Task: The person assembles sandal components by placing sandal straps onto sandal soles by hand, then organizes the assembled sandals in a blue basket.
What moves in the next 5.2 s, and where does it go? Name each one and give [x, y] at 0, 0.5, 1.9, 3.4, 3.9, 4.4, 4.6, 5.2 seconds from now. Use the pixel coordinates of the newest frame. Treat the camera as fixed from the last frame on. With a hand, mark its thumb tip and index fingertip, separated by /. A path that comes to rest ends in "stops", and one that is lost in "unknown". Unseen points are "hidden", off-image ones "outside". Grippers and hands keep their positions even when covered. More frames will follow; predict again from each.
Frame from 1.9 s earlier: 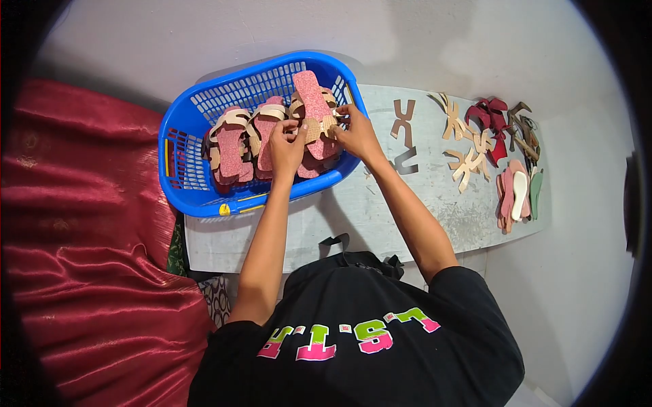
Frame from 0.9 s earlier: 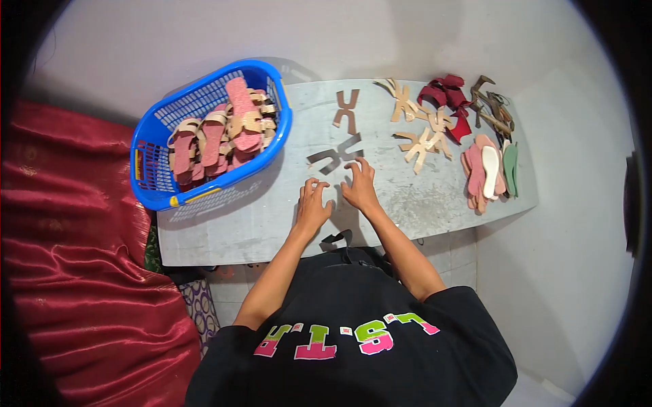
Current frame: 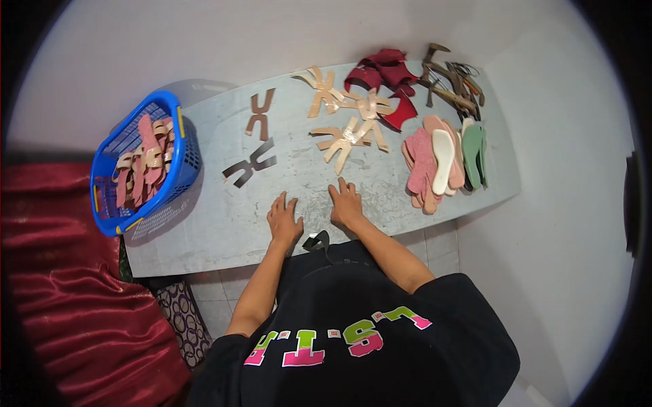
pink patterned sole: [420, 162] [420, 162] [329, 178] [305, 192] stops
tan textured H-shaped strap: [323, 94] [323, 94] [323, 94] [325, 96] [324, 132] [304, 194] [303, 192] [292, 187]
left hand: [300, 220]/[295, 200] [317, 204]/[313, 181] [332, 184]/[334, 182] [319, 115]/[314, 111] [316, 157]/[317, 154] [301, 203]/[282, 183] [285, 195]/[285, 183] [278, 194]/[279, 191]
right hand: [339, 210]/[334, 188] [345, 203]/[341, 186] [339, 204]/[337, 195] [332, 111]/[338, 103] [328, 148]/[328, 142] [334, 193]/[326, 193] [332, 194]/[326, 184] [315, 190]/[315, 183]

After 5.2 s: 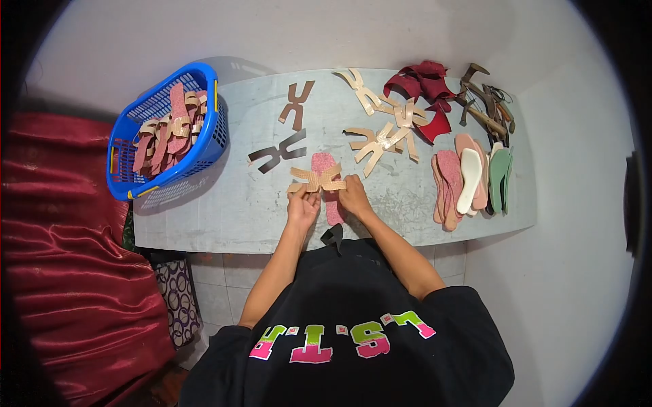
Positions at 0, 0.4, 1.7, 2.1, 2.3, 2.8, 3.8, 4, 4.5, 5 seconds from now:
pink patterned sole: [328, 188] [328, 187] [350, 190] [345, 185] [343, 189] [347, 187] [347, 187] [347, 187] [349, 191] [344, 193]
tan textured H-shaped strap: [319, 181] [318, 180] [342, 185] [344, 179] [343, 179] [331, 187] [344, 197] stops
left hand: [304, 185]/[306, 183] [298, 184]/[307, 182] [316, 204]/[306, 189] [325, 200]/[327, 196] [324, 199]/[323, 197] [335, 183]/[337, 175] [326, 194]/[329, 185] [324, 197]/[323, 185] [328, 199]/[329, 190] [329, 201]/[327, 196]
right hand: [342, 188]/[343, 181] [330, 202]/[342, 185] [356, 206]/[355, 193] [354, 198]/[352, 188] [351, 202]/[353, 195] [331, 212]/[338, 197] [357, 200]/[361, 202] [357, 198]/[359, 198] [355, 200]/[358, 196] [353, 204]/[355, 201]

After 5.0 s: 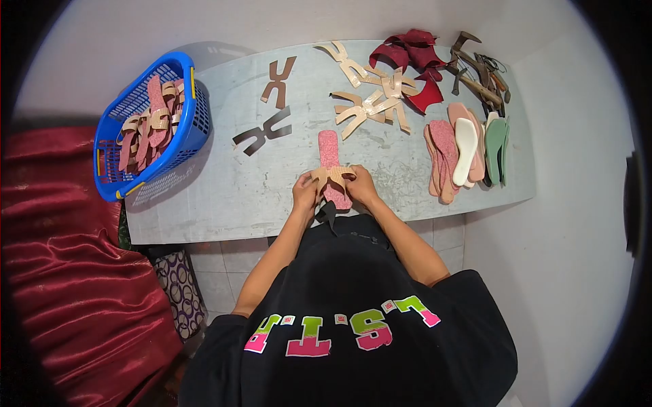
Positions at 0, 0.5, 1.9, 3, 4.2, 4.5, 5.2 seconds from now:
left hand: [318, 179]/[316, 173] [316, 178]/[319, 170] [323, 185]/[323, 170] [329, 186]/[325, 168] [331, 183]/[320, 173] [326, 186]/[314, 174] [324, 185]/[321, 173]
right hand: [343, 180]/[345, 176] [347, 174]/[347, 170] [352, 179]/[348, 169] [356, 173]/[360, 163] [351, 178]/[355, 165] [351, 179]/[351, 165] [353, 194]/[346, 167]

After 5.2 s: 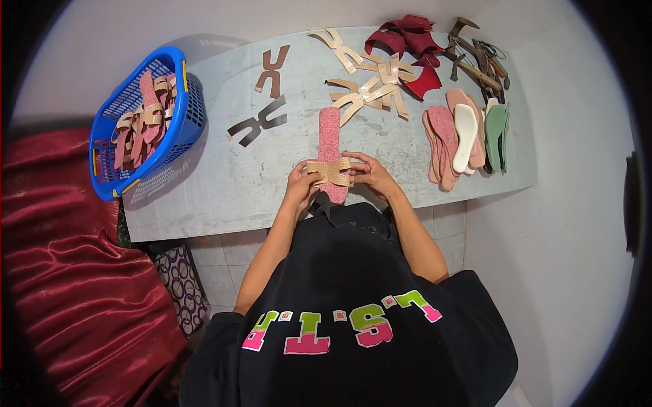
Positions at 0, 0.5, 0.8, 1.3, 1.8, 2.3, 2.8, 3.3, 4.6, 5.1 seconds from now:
pink patterned sole: [331, 156] [328, 154] [330, 151] [337, 149] [331, 147] [324, 142] [321, 137] [248, 135] [142, 122] [145, 119]
tan textured H-shaped strap: [330, 172] [329, 170] [332, 167] [338, 163] [335, 162] [330, 160] [327, 154] [254, 152] [142, 129] [145, 131]
left hand: [321, 174]/[318, 162] [320, 174]/[312, 160] [323, 173]/[314, 159] [333, 169]/[327, 159] [329, 163]/[318, 164] [324, 160]/[324, 157] [320, 155]/[319, 152] [237, 159]/[235, 146] [129, 135]/[133, 131] [136, 139]/[133, 127]
right hand: [351, 182]/[343, 155] [348, 178]/[341, 157] [346, 175]/[343, 154] [350, 168]/[351, 150] [343, 167]/[343, 150] [339, 161]/[340, 148] [334, 151]/[335, 142] [253, 155]/[257, 130] [132, 137]/[130, 117] [138, 136]/[131, 123]

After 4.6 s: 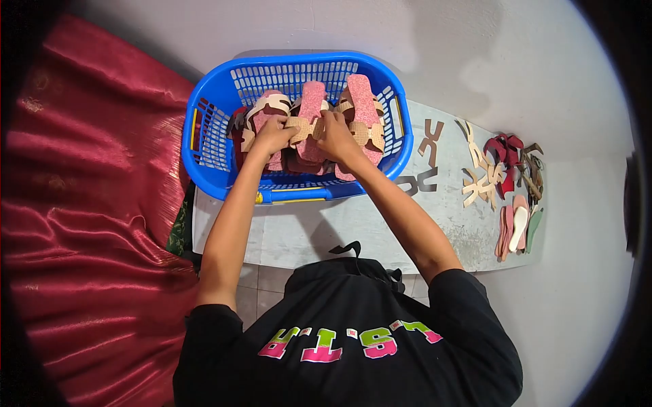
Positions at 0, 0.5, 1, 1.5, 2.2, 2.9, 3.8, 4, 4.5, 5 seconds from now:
left hand: [297, 129]/[295, 125] [297, 137]/[289, 118] [300, 145]/[296, 118] [296, 142]/[290, 115] [299, 136]/[290, 115] [308, 144]/[295, 124] [371, 221]/[375, 210] [405, 234]/[410, 217] [442, 240]/[443, 221] [447, 241]/[447, 221]
right hand: [319, 138]/[323, 112] [317, 139]/[317, 118] [314, 142]/[317, 120] [322, 136]/[317, 116] [323, 138]/[316, 113] [322, 139]/[323, 121] [392, 204]/[402, 191] [422, 225]/[432, 211] [466, 242]/[473, 226] [470, 245]/[475, 230]

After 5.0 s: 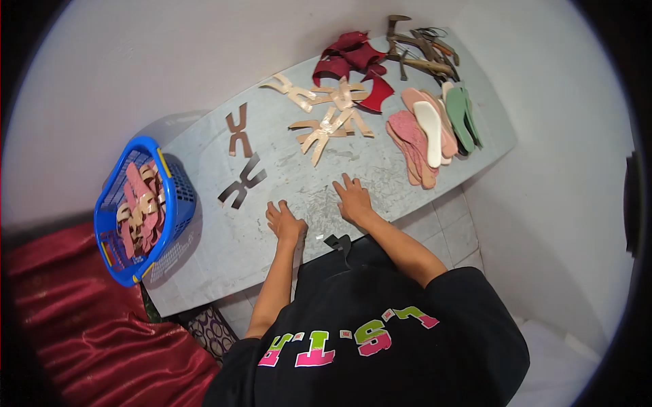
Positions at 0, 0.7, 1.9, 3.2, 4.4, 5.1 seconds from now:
pink patterned sole: [410, 139] [409, 136] [302, 194] [300, 201] stops
cream glossy H-shaped strap: [343, 100] [343, 100] [343, 100] [343, 100] [300, 179] [287, 184]
left hand: [301, 221]/[286, 202] [405, 149]/[403, 143] [307, 209]/[293, 196] [346, 150]/[351, 138] [279, 203]/[281, 203] [281, 207]/[281, 205]
right hand: [342, 205]/[337, 184] [419, 160]/[427, 143] [318, 223]/[314, 200] [367, 155]/[371, 137] [324, 188]/[324, 178] [303, 196]/[304, 198]

